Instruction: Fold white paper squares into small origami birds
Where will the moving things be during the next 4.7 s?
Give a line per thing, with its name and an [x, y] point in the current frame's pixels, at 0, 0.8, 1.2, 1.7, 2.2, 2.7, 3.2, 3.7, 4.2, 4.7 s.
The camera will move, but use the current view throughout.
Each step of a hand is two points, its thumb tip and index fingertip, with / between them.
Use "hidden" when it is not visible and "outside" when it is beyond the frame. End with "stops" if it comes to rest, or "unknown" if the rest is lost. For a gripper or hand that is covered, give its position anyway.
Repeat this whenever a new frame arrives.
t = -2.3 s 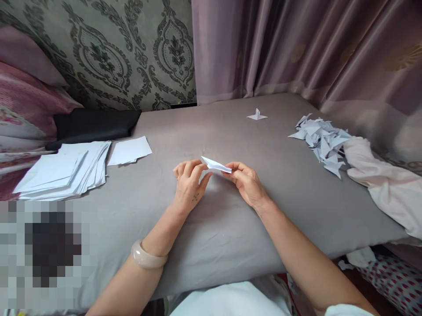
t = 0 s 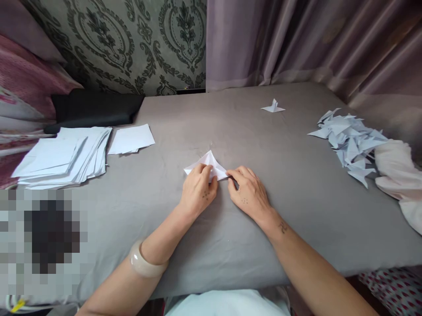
partly folded white origami paper: [207, 167] [207, 166] [207, 166] [208, 165] [208, 165] [207, 165] [208, 166] [221, 165] [235, 163] [235, 164]
left hand: [214, 177]/[214, 169] [215, 176]/[213, 181] [214, 175]/[213, 179] [214, 175]/[213, 178] [214, 176]/[213, 178] [213, 176]/[211, 176] [207, 176]/[211, 176] [213, 178]/[217, 179] [216, 180]/[219, 177] [220, 179]/[221, 180]
right hand: [232, 179]/[225, 176] [229, 177]/[227, 180] [228, 176]/[228, 180] [228, 176]/[229, 178] [236, 176]/[235, 172] [231, 186]/[219, 184] [225, 192]/[212, 179] [228, 182]/[223, 171] [235, 181]/[230, 180] [234, 178]/[234, 181]

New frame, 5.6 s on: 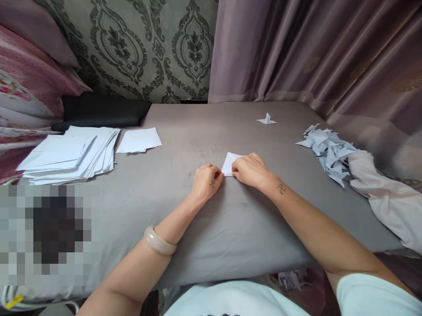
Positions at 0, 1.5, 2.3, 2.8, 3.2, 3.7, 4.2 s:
left hand: [221, 174]/[221, 176] [219, 174]/[216, 173] [224, 179]/[233, 177] [225, 181]/[233, 178] [226, 183]/[234, 178] [225, 183]/[234, 176] [231, 185]/[232, 178]
right hand: [237, 171]/[236, 175] [232, 169]/[235, 173] [233, 170]/[235, 173] [247, 177]/[241, 176] [246, 177]/[240, 176] stops

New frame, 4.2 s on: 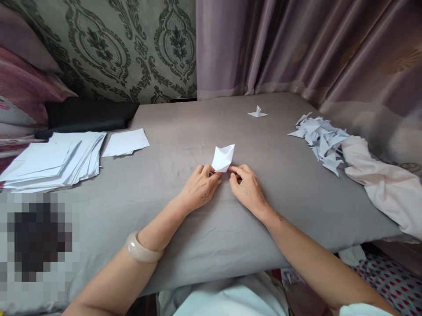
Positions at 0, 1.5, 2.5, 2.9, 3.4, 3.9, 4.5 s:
left hand: [220, 181]/[223, 174] [217, 178]/[216, 171] [217, 168]/[215, 168] [215, 170]/[214, 171] [213, 171]/[213, 171] [212, 171]/[212, 170] [207, 170]/[208, 166]
right hand: [234, 174]/[227, 167] [233, 184]/[224, 172] [234, 180]/[224, 174] [233, 180]/[222, 174] [230, 181]/[221, 175] [225, 185]/[220, 179] [223, 188]/[215, 174]

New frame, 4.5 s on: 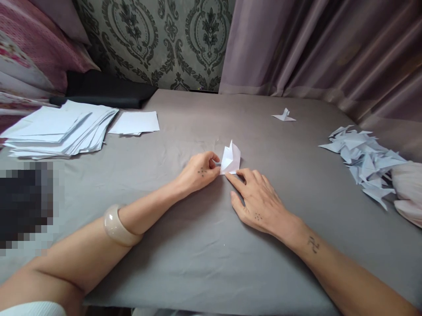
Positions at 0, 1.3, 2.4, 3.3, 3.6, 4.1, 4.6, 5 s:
left hand: [218, 168]/[220, 165] [217, 170]/[230, 166] [229, 175]/[225, 180] [228, 169]/[225, 175] stops
right hand: [234, 193]/[227, 175] [249, 163]/[248, 163] [241, 182]/[241, 186] [241, 177]/[244, 182] [252, 178]/[252, 177] [252, 181]/[244, 182] [247, 179]/[245, 181] [243, 178]/[244, 181]

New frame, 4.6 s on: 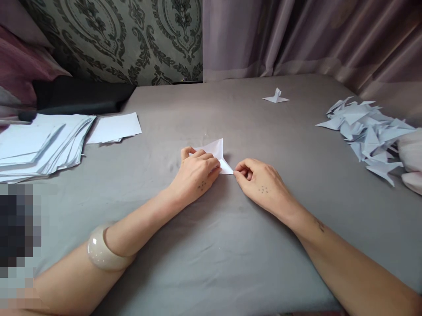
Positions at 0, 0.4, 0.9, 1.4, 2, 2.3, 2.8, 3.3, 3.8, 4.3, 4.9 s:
partly folded white origami paper: [215, 157] [214, 156] [214, 156] [215, 157] [215, 156] [215, 156] [216, 156] [215, 156] [215, 155] [216, 154] [232, 154]
left hand: [217, 167]/[216, 173] [218, 166]/[216, 173] [218, 166]/[215, 173] [218, 166]/[215, 173] [218, 167]/[215, 173] [218, 167]/[215, 173] [218, 167]/[215, 173] [216, 168]/[213, 169] [215, 164]/[211, 168] [210, 164]/[212, 165] [213, 168]/[218, 160]
right hand: [240, 173]/[237, 176] [235, 173]/[237, 176] [233, 172]/[238, 176] [243, 172]/[234, 172] [244, 189]/[226, 176] [245, 189]/[225, 175] [249, 187]/[238, 186] [224, 188]/[221, 179] [223, 189]/[219, 177] [213, 188]/[216, 174] [236, 171]/[230, 175]

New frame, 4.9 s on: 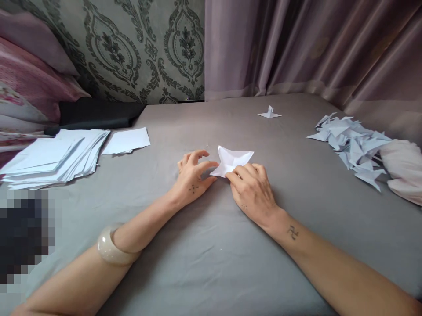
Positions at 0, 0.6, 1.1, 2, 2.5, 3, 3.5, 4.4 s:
left hand: [214, 175]/[218, 168] [217, 179]/[216, 181] [211, 173]/[213, 178] [209, 173]/[209, 171] [211, 177]/[225, 177] [217, 182]/[226, 182] [221, 183]/[226, 179] [228, 190]/[230, 178]
right hand: [234, 178]/[230, 181] [232, 178]/[231, 182] [233, 170]/[236, 181] [234, 171]/[233, 176] [232, 174]/[230, 175] [243, 174]/[238, 171] [232, 167]/[226, 169] [240, 183]/[231, 173]

